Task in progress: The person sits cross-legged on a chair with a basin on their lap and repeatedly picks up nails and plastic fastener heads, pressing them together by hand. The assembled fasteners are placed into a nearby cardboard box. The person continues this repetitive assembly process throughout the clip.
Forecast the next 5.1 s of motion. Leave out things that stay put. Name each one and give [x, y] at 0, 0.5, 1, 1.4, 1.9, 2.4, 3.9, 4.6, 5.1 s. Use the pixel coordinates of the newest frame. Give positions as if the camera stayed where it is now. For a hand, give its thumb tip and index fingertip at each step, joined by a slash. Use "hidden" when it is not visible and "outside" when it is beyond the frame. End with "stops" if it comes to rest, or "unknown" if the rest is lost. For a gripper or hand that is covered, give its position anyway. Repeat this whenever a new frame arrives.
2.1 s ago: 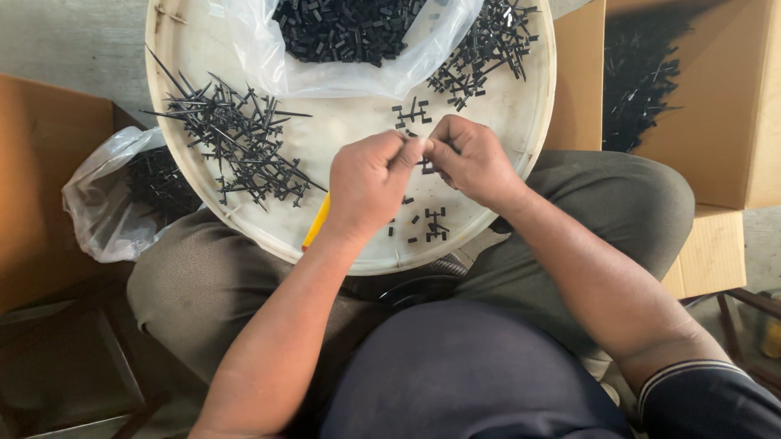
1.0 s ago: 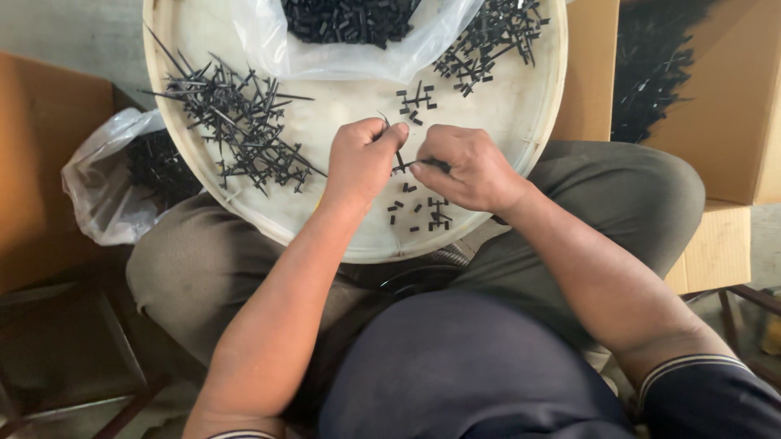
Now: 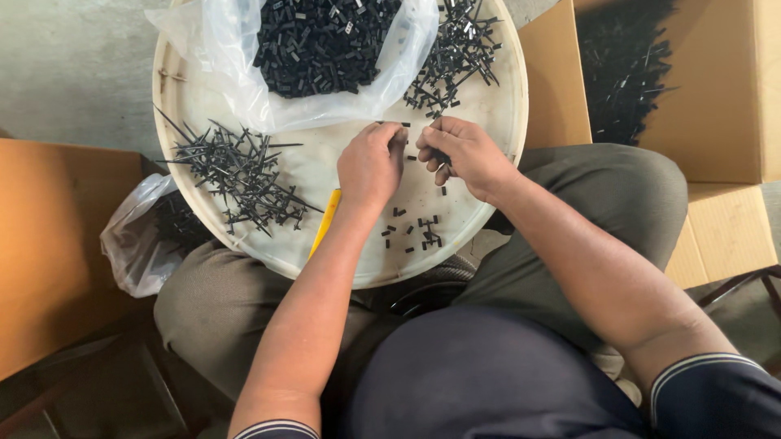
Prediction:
black plastic sprue with small caps: [402, 130] [392, 185] [389, 174] [383, 168] [371, 172] [388, 164] [385, 165] [339, 172] hidden
handful of small black caps: [439, 157] [422, 167] [427, 168] [426, 171] [425, 175] [430, 169] [426, 182] [440, 188] hidden
left hand: [403, 133]/[400, 129] [387, 182]/[389, 181] [394, 173]/[385, 176] [384, 165]/[376, 175] [368, 155]/[373, 175] [393, 167]/[389, 170] [383, 169]/[379, 165] [347, 163]/[343, 186] [238, 196]/[232, 190]
right hand: [428, 131]/[425, 144] [396, 176]/[398, 174] [415, 138]/[421, 157] [396, 175]/[408, 184] [418, 156]/[418, 156] [422, 138]/[416, 157] [417, 158]/[413, 169] [418, 165]/[425, 174] [378, 139]/[375, 136]

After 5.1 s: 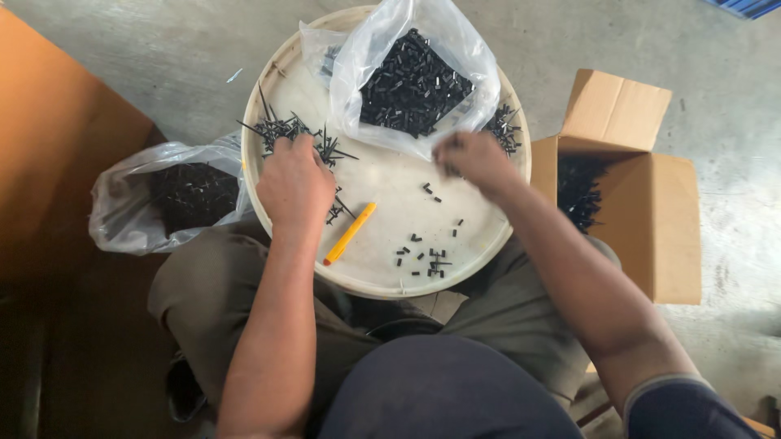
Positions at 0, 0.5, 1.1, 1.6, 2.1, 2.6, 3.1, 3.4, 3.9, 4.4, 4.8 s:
black plastic sprue with small caps: [437, 262] [437, 262] [437, 262] [419, 226] [396, 243] [401, 222] [427, 239] [417, 230] [418, 240] [409, 240] [390, 225]
left hand: [316, 154]/[311, 147] [309, 143]/[304, 120] [320, 112]/[303, 123] [428, 232]/[416, 208] [408, 246]/[401, 241] [413, 219]/[406, 223] [432, 255]/[425, 254] [424, 237]/[418, 239] [429, 242]/[418, 243] [415, 250]/[411, 247] [405, 207]/[399, 218]
right hand: [442, 155]/[437, 153] [439, 182]/[429, 169] [468, 214]/[453, 203] [437, 232]/[437, 225] [424, 244]/[424, 234] [433, 241]/[433, 223] [434, 228]/[432, 237] [435, 230]/[426, 235] [421, 249]/[418, 255] [415, 255]/[420, 256] [434, 216]/[428, 222]

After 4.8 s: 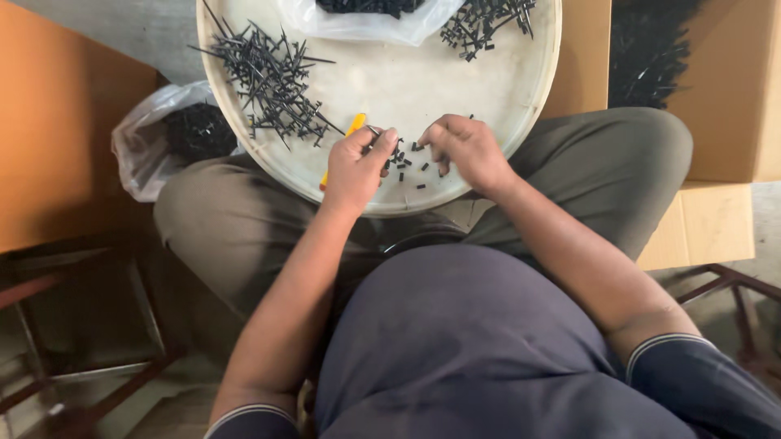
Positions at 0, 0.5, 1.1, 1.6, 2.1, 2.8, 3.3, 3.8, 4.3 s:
black plastic sprue with small caps: [393, 151] [402, 147] [409, 149] [419, 150] [408, 148] [293, 103] hidden hidden hidden
handful of small black caps: hidden [432, 149] [439, 157] hidden hidden [448, 127] [438, 79] hidden hidden
left hand: [392, 130]/[391, 144] [406, 130]/[392, 142] [412, 138]/[401, 149] [424, 149]/[415, 149] [410, 139]/[398, 147] [292, 94]/[293, 93] [318, 111]/[304, 103] [383, 159]/[364, 136] [380, 132]/[367, 112]
right hand: [428, 133]/[425, 141] [412, 165]/[414, 144] [424, 134]/[416, 134] [420, 128]/[426, 147] [410, 148]/[417, 159] [453, 108]/[447, 109] [445, 59]/[431, 61] [425, 93]/[421, 62] [435, 125]/[432, 95]

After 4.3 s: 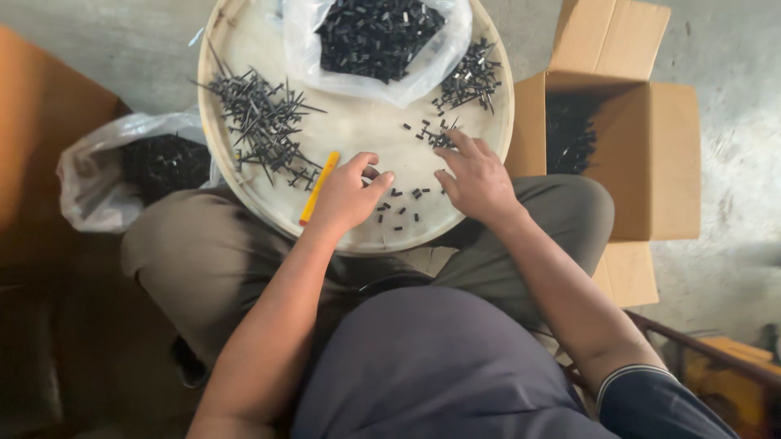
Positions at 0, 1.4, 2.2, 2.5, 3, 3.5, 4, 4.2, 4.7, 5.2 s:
black plastic sprue with small caps: [434, 135] [425, 143] [412, 149] [401, 146] [421, 149] [424, 141] [334, 116] hidden hidden hidden
handful of small black caps: hidden hidden hidden hidden [445, 150] [442, 161] [463, 150] [464, 134] [450, 143] [448, 145]
left hand: [392, 177]/[377, 160] [425, 139]/[421, 136] [409, 136]/[399, 145] [402, 127]/[391, 149] [428, 144]/[412, 154] [425, 136]/[412, 139] [350, 123]/[337, 131] [342, 135]/[313, 90] [411, 152]/[403, 147] [426, 135]/[415, 144]
right hand: [438, 177]/[436, 152] [434, 148]/[432, 141] [420, 157]/[428, 157] [441, 138]/[437, 139] [425, 149]/[428, 150] [438, 139]/[429, 146] [453, 124]/[450, 129] [473, 116]/[464, 119] [454, 116]/[440, 131] [427, 150]/[429, 146]

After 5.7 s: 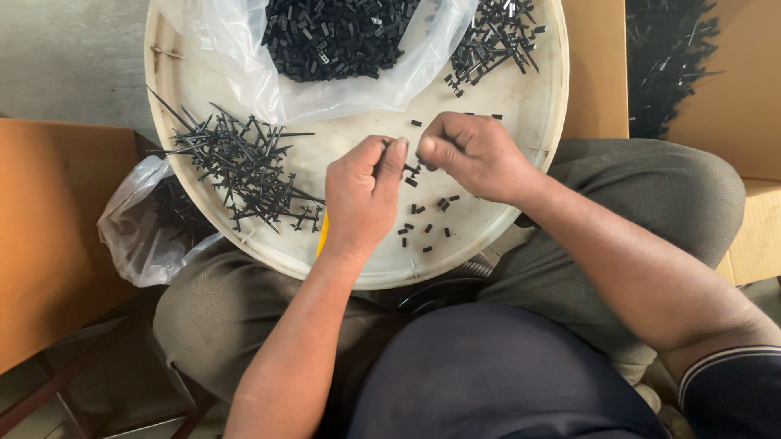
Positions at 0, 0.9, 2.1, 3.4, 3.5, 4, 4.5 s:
black plastic sprue with small caps: [410, 166] [408, 150] [394, 164] [408, 172] [384, 186] [354, 176] [324, 166]
black plastic sprue with small caps: [484, 118] [484, 118] [484, 118] [484, 118] [484, 118] [468, 128] [452, 137]
handful of small black caps: [454, 145] [442, 146] hidden [436, 167] [432, 185] [454, 149] [498, 108]
left hand: [405, 143]/[402, 157] [406, 148]/[395, 151] [391, 136]/[386, 166] [403, 161]/[387, 179] [391, 159]/[375, 185] [281, 168]/[243, 144] [466, 164]/[443, 129]
right hand: [418, 148]/[427, 152] [415, 158]/[423, 159] [416, 164]/[432, 158] [417, 182]/[431, 182] [409, 198]/[420, 191] [465, 127]/[455, 134] [495, 56]/[489, 85]

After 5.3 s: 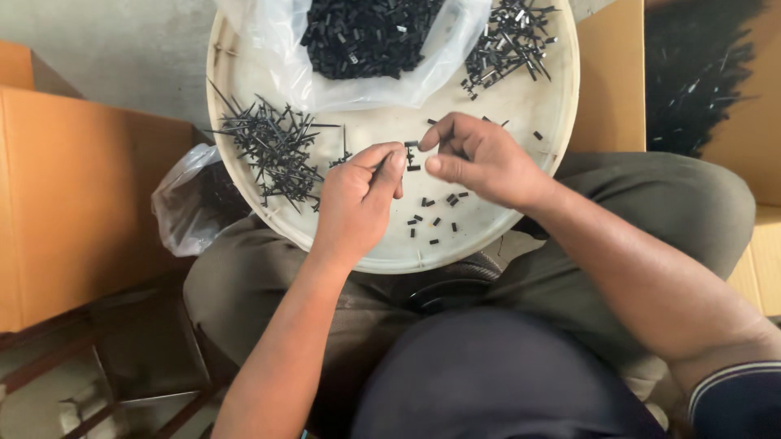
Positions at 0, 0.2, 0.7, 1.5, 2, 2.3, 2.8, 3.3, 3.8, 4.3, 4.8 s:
black plastic sprue with small caps: [405, 157] [418, 164] [424, 169] [413, 162] [400, 167] [414, 167] [412, 169] [391, 180] [291, 141] hidden hidden
handful of small black caps: [456, 148] [449, 151] [445, 168] [443, 164] [458, 170] [451, 151] [449, 172] [441, 178] [439, 184] hidden hidden
left hand: [401, 156]/[409, 158] [411, 161]/[417, 168] [426, 169]/[415, 170] [407, 154]/[398, 167] [393, 144]/[382, 176] [411, 152]/[392, 181] [415, 156]/[397, 176] [394, 153]/[385, 182] [305, 140]/[296, 156] [293, 149]/[293, 149] [289, 141]/[267, 141]
right hand: [427, 159]/[424, 147] [420, 160]/[423, 150] [432, 145]/[444, 164] [419, 173]/[434, 176] [437, 152]/[440, 154] [429, 162]/[426, 155] [442, 143]/[438, 158] [415, 189]/[429, 184] [430, 173]/[420, 173] [443, 143]/[443, 144] [420, 167]/[417, 154]

